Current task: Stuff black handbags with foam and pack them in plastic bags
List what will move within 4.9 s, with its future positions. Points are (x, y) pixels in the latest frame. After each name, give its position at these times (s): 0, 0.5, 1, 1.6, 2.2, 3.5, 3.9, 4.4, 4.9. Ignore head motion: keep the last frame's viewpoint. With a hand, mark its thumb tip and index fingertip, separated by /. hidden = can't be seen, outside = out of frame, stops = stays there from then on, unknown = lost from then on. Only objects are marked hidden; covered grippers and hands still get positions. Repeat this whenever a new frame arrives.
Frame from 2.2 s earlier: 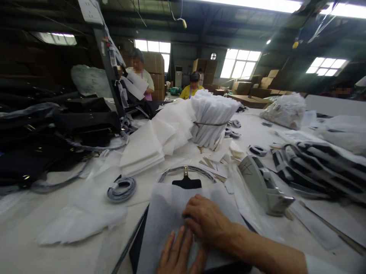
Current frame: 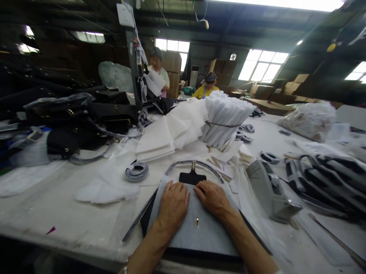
thin white tissue sheet: (196, 217) (195, 219) (196, 218) (196, 223) (191, 228) (189, 219) (188, 220) (190, 222) (195, 221)
left hand: (188, 191)/(189, 192) (189, 190)/(186, 195) (187, 188)/(186, 192) (170, 188)/(177, 183) (171, 185)/(175, 179) (198, 244)/(203, 238) (198, 251)/(202, 238) (197, 255)/(203, 241) (190, 260)/(202, 241)
right hand: (196, 187)/(197, 191) (192, 184)/(196, 194) (197, 183)/(201, 166) (194, 193)/(193, 191) (203, 229)/(195, 220) (199, 230)/(194, 224) (197, 221)/(196, 225) (208, 208)/(207, 214) (219, 255)/(202, 232)

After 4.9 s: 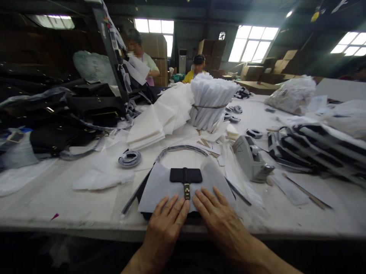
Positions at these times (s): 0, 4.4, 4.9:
black handbag with gold clasp: (186, 191) (184, 165) (184, 165)
right hand: (207, 213)/(192, 199) (218, 89)/(220, 81) (207, 88)/(207, 84)

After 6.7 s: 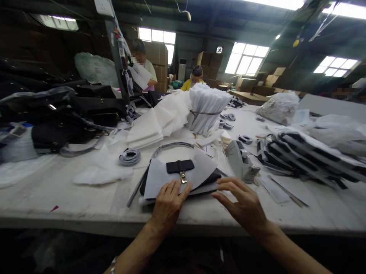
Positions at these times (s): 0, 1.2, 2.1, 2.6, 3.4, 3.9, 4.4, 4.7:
black handbag with gold clasp: (181, 178) (179, 170) (170, 171) (169, 174) hidden hidden (169, 167) (168, 167)
thin white tissue sheet: (180, 177) (177, 170) (167, 170) (166, 171) hidden hidden (150, 164) (149, 163)
long white foam roll: (186, 193) (187, 186) (158, 188) (138, 190) hidden hidden (181, 168) (179, 166)
translucent white paper strip: hidden hidden hidden hidden (229, 182) (233, 178) (241, 175) (218, 200)
left hand: (179, 194)/(191, 184) (172, 187)/(186, 176) (166, 183)/(175, 172) (163, 183)/(175, 174) unknown
right hand: (214, 194)/(215, 193) (197, 191)/(191, 170) (192, 178)/(178, 173) (191, 181)/(182, 174) (239, 190)/(240, 192) (241, 184)/(239, 189) (245, 182)/(246, 189) (203, 213)/(207, 213)

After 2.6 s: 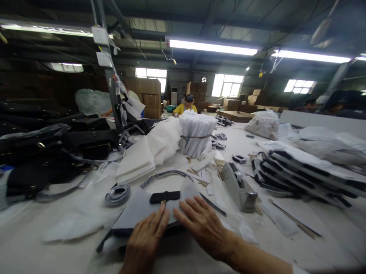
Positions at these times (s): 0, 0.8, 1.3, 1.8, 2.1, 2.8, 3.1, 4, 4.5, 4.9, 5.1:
black handbag with gold clasp: (163, 212) hidden hidden (165, 202) (163, 203) (162, 204) (163, 201) (162, 202) (160, 200) (157, 198) (161, 207)
thin white tissue sheet: (157, 209) hidden hidden (138, 202) (136, 202) (137, 202) (135, 202) (136, 202) (135, 199) (135, 199) (133, 203)
long white foam roll: (123, 241) hidden hidden (173, 202) (171, 202) (170, 201) (170, 198) (170, 198) (167, 195) (164, 193) (168, 206)
translucent white paper strip: hidden (229, 216) (232, 210) (237, 208) (217, 245) (193, 257) (201, 254) (182, 250) (182, 250) (176, 245) (184, 246)
right hand: (185, 220)/(175, 212) (243, 224)/(245, 226) (243, 216)/(243, 221) (245, 213)/(249, 222) (205, 265)/(210, 263) (191, 240)/(191, 218) (199, 229)/(196, 211) (195, 265)/(193, 226) (229, 209)/(224, 204) (169, 224)/(168, 204) (180, 209)/(174, 203)

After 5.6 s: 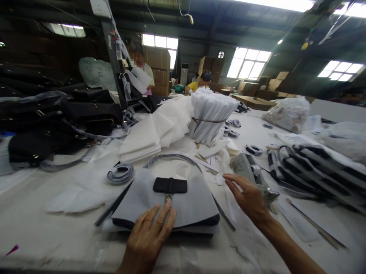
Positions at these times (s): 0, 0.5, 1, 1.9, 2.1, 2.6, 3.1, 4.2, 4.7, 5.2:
black handbag with gold clasp: (167, 204) (161, 207) (160, 207) (161, 205) (159, 206) stops
thin white tissue sheet: (166, 202) (159, 207) (157, 211) (148, 206) (150, 206) (126, 203) stops
translucent white paper strip: (192, 255) (192, 255) (192, 255) (192, 255) (192, 255) (187, 172) (181, 172) (183, 215) (184, 215) (180, 199)
small white foam pad: hidden hidden hidden hidden hidden hidden hidden hidden (215, 151) (218, 143)
left hand: (162, 226)/(175, 212) (153, 231)/(168, 216) (156, 230)/(169, 214) (181, 218)/(177, 217) (178, 207)/(179, 206) (185, 211)/(186, 196) (184, 210)/(185, 195) (172, 204)/(185, 203) (175, 207)/(182, 209) (172, 207)/(180, 210)
right hand: (227, 181)/(222, 177) (184, 199)/(184, 182) (178, 190)/(187, 183) (176, 226)/(175, 197) (175, 231)/(176, 197) (183, 170)/(187, 174) (178, 177)/(181, 173) (192, 226)/(182, 220) (216, 168)/(211, 165) (217, 144)/(214, 144)

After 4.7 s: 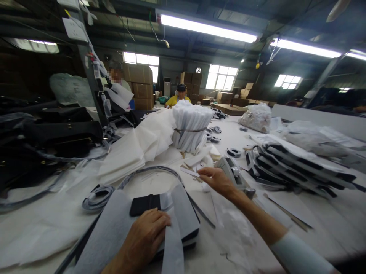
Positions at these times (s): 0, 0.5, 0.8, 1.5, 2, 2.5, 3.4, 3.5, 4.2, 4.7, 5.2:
translucent white paper strip: (172, 232) (168, 215) (152, 213) (129, 199) (142, 206) (148, 204) (143, 229) (142, 239) (162, 234) (164, 238) (164, 245)
small white foam pad: (199, 159) (201, 151) (175, 228) (137, 235) (130, 240) (143, 239) (129, 239) (130, 239) (141, 240) (148, 239) (144, 246)
left hand: (163, 225)/(171, 226) (160, 226)/(169, 228) (157, 210)/(158, 214) (133, 195)/(135, 196) (136, 201)/(135, 205) (143, 219)/(147, 219) (121, 226)/(127, 220) (121, 228)/(127, 221) (154, 247)/(161, 240) (153, 253)/(158, 229) (155, 263)/(156, 236)
right hand: (201, 177)/(197, 174) (201, 152)/(198, 152) (197, 214)/(189, 209) (162, 229)/(158, 231) (150, 238)/(153, 240) (161, 217)/(158, 217) (166, 214)/(161, 215) (167, 215)/(161, 214) (175, 221)/(173, 208) (183, 249)/(176, 236) (184, 252)/(177, 252)

